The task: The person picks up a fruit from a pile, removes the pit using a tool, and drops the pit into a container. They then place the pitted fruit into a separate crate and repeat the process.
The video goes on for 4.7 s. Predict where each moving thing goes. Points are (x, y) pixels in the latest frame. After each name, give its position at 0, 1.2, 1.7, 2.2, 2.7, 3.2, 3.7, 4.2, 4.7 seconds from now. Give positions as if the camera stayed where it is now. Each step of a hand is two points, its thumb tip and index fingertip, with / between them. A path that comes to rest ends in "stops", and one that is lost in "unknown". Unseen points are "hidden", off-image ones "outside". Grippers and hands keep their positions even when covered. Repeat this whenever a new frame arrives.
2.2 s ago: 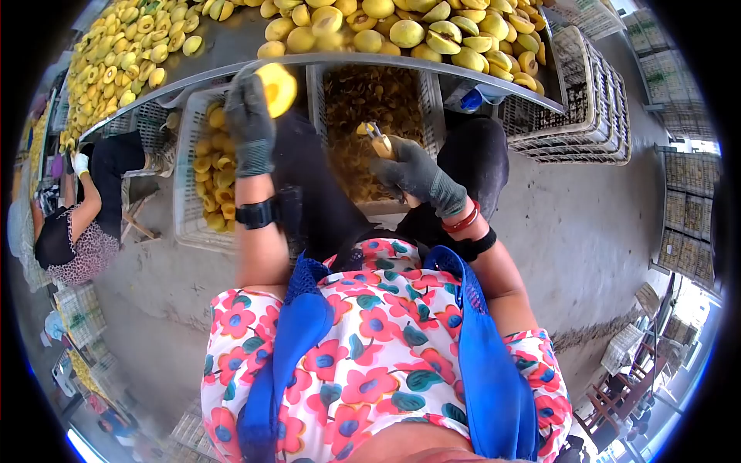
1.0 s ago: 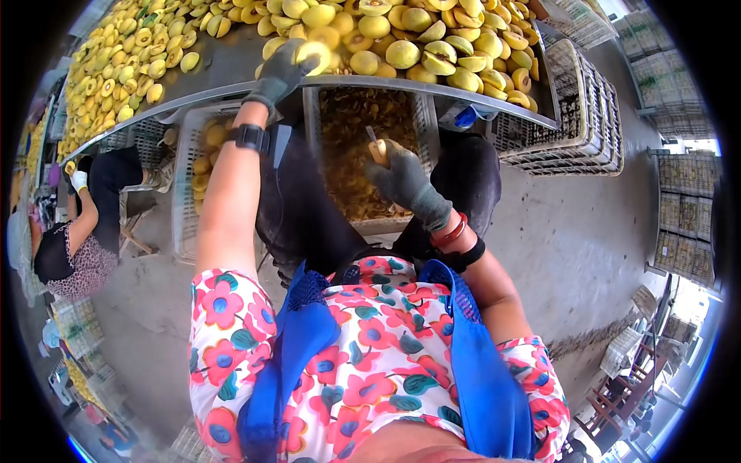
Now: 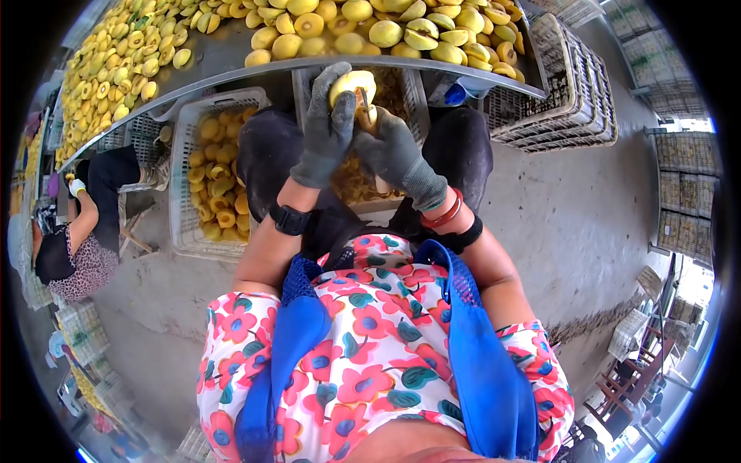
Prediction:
wooden-handled pitting tool: (367, 120) (359, 137) (349, 137) (383, 130) (387, 126) (383, 124) (370, 108) (400, 98) (371, 121)
yellow peach half: (352, 90) (346, 106) (338, 101) (209, 110) hidden hidden hidden hidden hidden
yellow peach half: (286, 46) (286, 46) (286, 46) (286, 46) (289, 43) (281, 42) (335, 59) (354, 89) (342, 91)
peach pit with yellow flesh: (358, 97) (352, 114) (342, 118) (382, 111) hidden hidden hidden hidden hidden
peach pit with yellow flesh: hidden hidden hidden hidden hidden hidden (338, 63) (356, 97) (352, 100)
left hand: (351, 95)/(343, 70) (347, 112)/(343, 86) (317, 98)/(331, 80) (213, 99)/(201, 97) (302, 49)/(284, 32) (289, 41)/(275, 34) (312, 80)/(325, 54) (352, 105)/(343, 71) (342, 96)/(333, 78)
right hand: (354, 135)/(351, 122) (351, 157)/(354, 157) (337, 162)/(336, 155) (370, 136)/(378, 120) (377, 134)/(386, 126) (372, 133)/(381, 126) (354, 123)/(358, 114) (379, 107)/(389, 93) (356, 135)/(366, 122)

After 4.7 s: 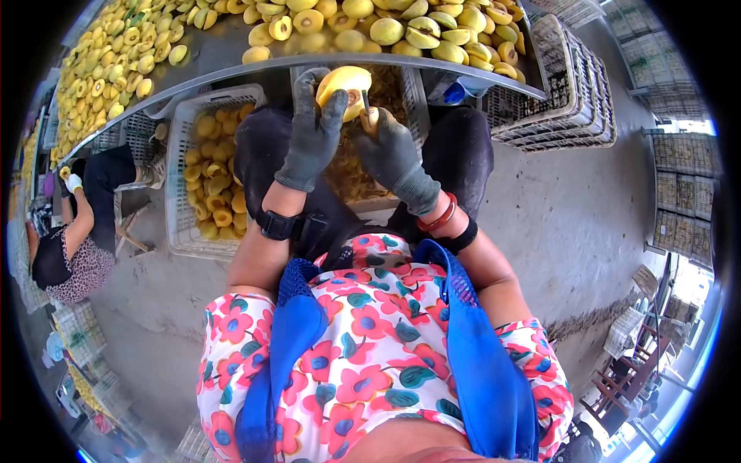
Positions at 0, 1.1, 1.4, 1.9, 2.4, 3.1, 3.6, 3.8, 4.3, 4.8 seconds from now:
wooden-handled pitting tool: (370, 120) (342, 133) (332, 138) (355, 128) (361, 130) (385, 75) (402, 83) (395, 101) (380, 114) (369, 123)
yellow peach half: (344, 90) (318, 89) (255, 80) hidden hidden hidden hidden hidden hidden hidden
yellow peach half: (280, 28) (280, 28) (280, 28) (280, 28) (281, 32) (359, 73) (358, 92) (343, 87) (352, 94) (333, 90)
peach pit with yellow flesh: (352, 98) (331, 106) (322, 115) hidden hidden hidden hidden hidden hidden hidden
left hand: (342, 95)/(333, 77) (317, 95)/(317, 74) (247, 93)/(263, 82) (248, 51)/(226, 39) (292, 34)/(274, 24) (357, 94)/(354, 63) (367, 104)/(352, 63) (349, 93)/(335, 66) (351, 102)/(344, 74) (340, 96)/(320, 78)
right hand: (356, 135)/(365, 121) (331, 147)/(336, 156) (325, 158)/(324, 155) (344, 141)/(345, 138) (352, 143)/(355, 140) (355, 89)/(383, 64) (381, 98)/(397, 73) (376, 114)/(391, 91) (361, 129)/(373, 111) (356, 137)/(367, 117)

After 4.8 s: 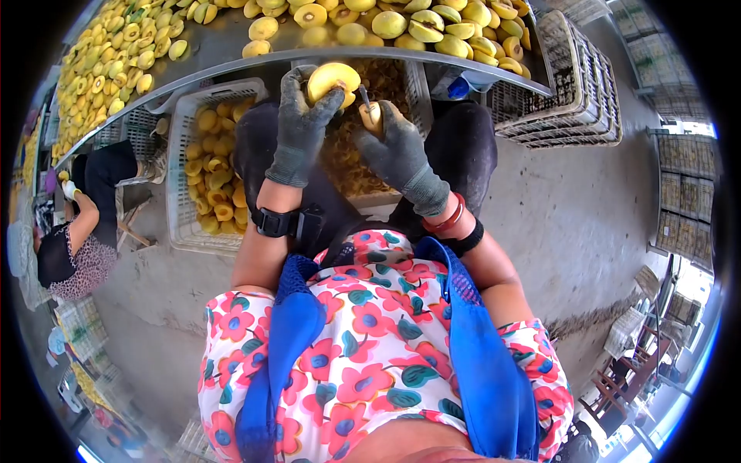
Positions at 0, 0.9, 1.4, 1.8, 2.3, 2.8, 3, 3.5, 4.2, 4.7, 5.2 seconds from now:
wooden-handled pitting tool: (370, 118) (367, 119) (363, 130) (365, 143) (367, 135) (365, 140) (371, 139) (371, 90) (366, 111) (359, 111) (357, 120)
yellow peach half: (333, 84) (349, 90) (348, 96) (349, 109) (205, 102) hidden hidden hidden hidden hidden hidden
yellow peach half: (256, 49) (256, 49) (256, 49) (256, 49) (256, 49) (264, 49) (268, 47) (333, 70) (341, 84) (344, 83) (348, 87)
peach pit with yellow flesh: hidden hidden hidden hidden hidden hidden hidden (333, 68) (345, 87) (349, 91) (351, 96)
left hand: (342, 90)/(321, 72) (349, 96)/(345, 68) (351, 101)/(349, 75) (347, 109)/(361, 88) (214, 95)/(206, 85) (271, 50)/(254, 45) (279, 46)/(262, 41) (326, 87)/(322, 41) (332, 80)/(328, 65) (337, 85)/(328, 60) (343, 91)/(336, 66)
right hand: (358, 132)/(369, 112) (351, 134)/(349, 128) (353, 151)/(353, 151) (361, 164)/(354, 166) (356, 150)/(362, 154) (354, 155)/(358, 151) (361, 152)/(365, 150) (354, 98)/(351, 95) (350, 128)/(364, 111) (347, 124)/(351, 114) (344, 138)/(345, 137)

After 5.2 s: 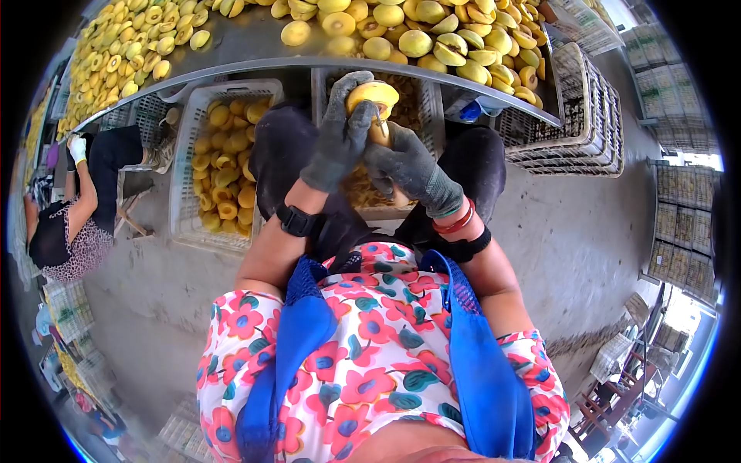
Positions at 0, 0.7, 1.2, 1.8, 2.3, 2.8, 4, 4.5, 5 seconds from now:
wooden-handled pitting tool: (380, 135) (387, 147) (392, 138) (376, 121) (349, 107) (354, 118) (351, 147) (389, 139) (392, 142)
yellow peach half: (372, 101) (289, 76) hidden hidden hidden hidden hidden hidden hidden
yellow peach half: (295, 34) (295, 34) (294, 33) (292, 36) (311, 86) (322, 92) (337, 113) (221, 112) hidden
peach pit with yellow flesh: hidden hidden hidden (299, 37) (321, 90) (333, 99) (346, 122) (387, 116) hidden
left hand: (371, 105)/(366, 79) (276, 71)/(281, 59) (294, 40)/(279, 31) (297, 44)/(292, 26) (301, 85)/(313, 66) (327, 88)/(328, 72) (336, 109)/(342, 86) (213, 108)/(214, 102) (274, 66)/(254, 57)
right hand: (365, 151)/(366, 150) (372, 165)/(373, 160) (376, 150)/(387, 146) (365, 130)/(373, 122) (338, 118)/(343, 98) (338, 136)/(342, 120) (343, 167)/(346, 172) (373, 155)/(375, 152) (382, 155)/(389, 151)

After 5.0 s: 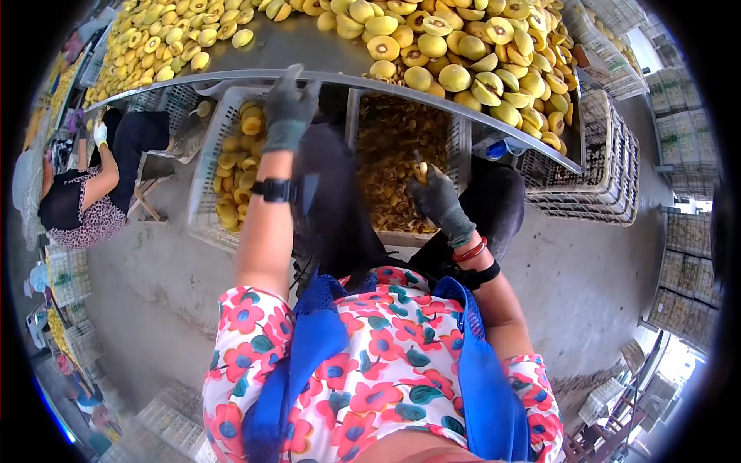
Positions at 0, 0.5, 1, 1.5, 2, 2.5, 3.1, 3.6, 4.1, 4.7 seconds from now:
wooden-handled pitting tool: (421, 172) (425, 183) (423, 153) (420, 155) (417, 156) (411, 162) (410, 177) (410, 189) (409, 198) (421, 189)
yellow peach half: hidden (383, 51) (382, 70) (402, 125) (409, 130) (406, 136) (402, 144) (403, 157) (399, 166) (250, 144)
left hand: (317, 80)/(298, 67) (390, 54)/(370, 44) (386, 68)/(384, 56) (400, 122)/(396, 104) (408, 137)/(400, 107) (404, 140)/(401, 111) (401, 148)/(405, 121) (403, 164)/(410, 133) (405, 175)/(411, 145) (245, 139)/(237, 129)
right hand: (410, 184)/(417, 180) (414, 192)/(421, 188) (408, 166)/(412, 158) (407, 165)/(416, 152) (401, 166)/(404, 154) (397, 170)/(401, 161) (395, 193)/(399, 197) (401, 205)/(406, 211) (401, 212)/(408, 222) (406, 199)/(410, 199)

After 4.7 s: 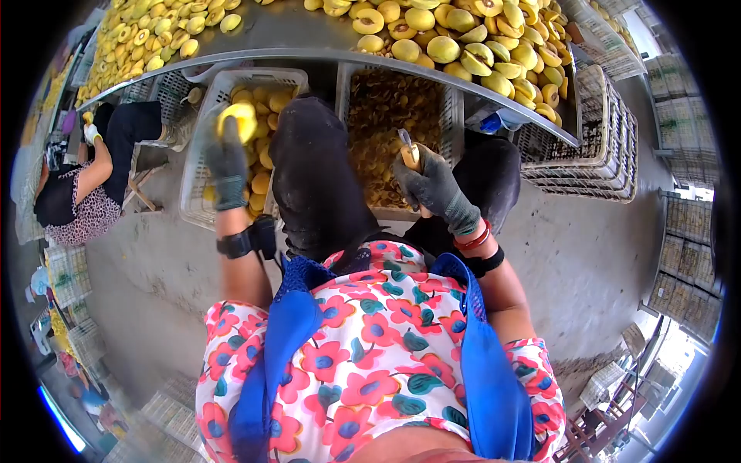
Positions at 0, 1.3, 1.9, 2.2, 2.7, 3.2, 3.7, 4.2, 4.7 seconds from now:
wooden-handled pitting tool: (411, 157) (412, 154) (424, 116) (424, 122) (413, 123) (407, 142) (400, 151) (396, 154) (398, 147)
yellow peach half: hidden (348, 25) (392, 72) (406, 91) (407, 93) (404, 109) (394, 119) (261, 94) hidden
peach pit with yellow flesh: hidden hidden (393, 72) (411, 96) (413, 102) (409, 118) (398, 127) (397, 131) hidden
left hand: (232, 117)/(225, 108) (351, 35)/(339, 22) (372, 52)/(397, 51) (406, 87)/(413, 69) (408, 91)/(411, 73) (404, 103)/(414, 92) (395, 116)/(409, 103) (254, 85)/(254, 77) (328, 41)/(314, 24)
right hand: (396, 169)/(400, 169) (398, 165)/(404, 160) (406, 128)/(417, 117) (408, 132)/(414, 118) (399, 138)/(399, 126) (393, 157)/(391, 158) (390, 166)/(391, 176) (384, 171)/(385, 168) (385, 159)/(387, 157)

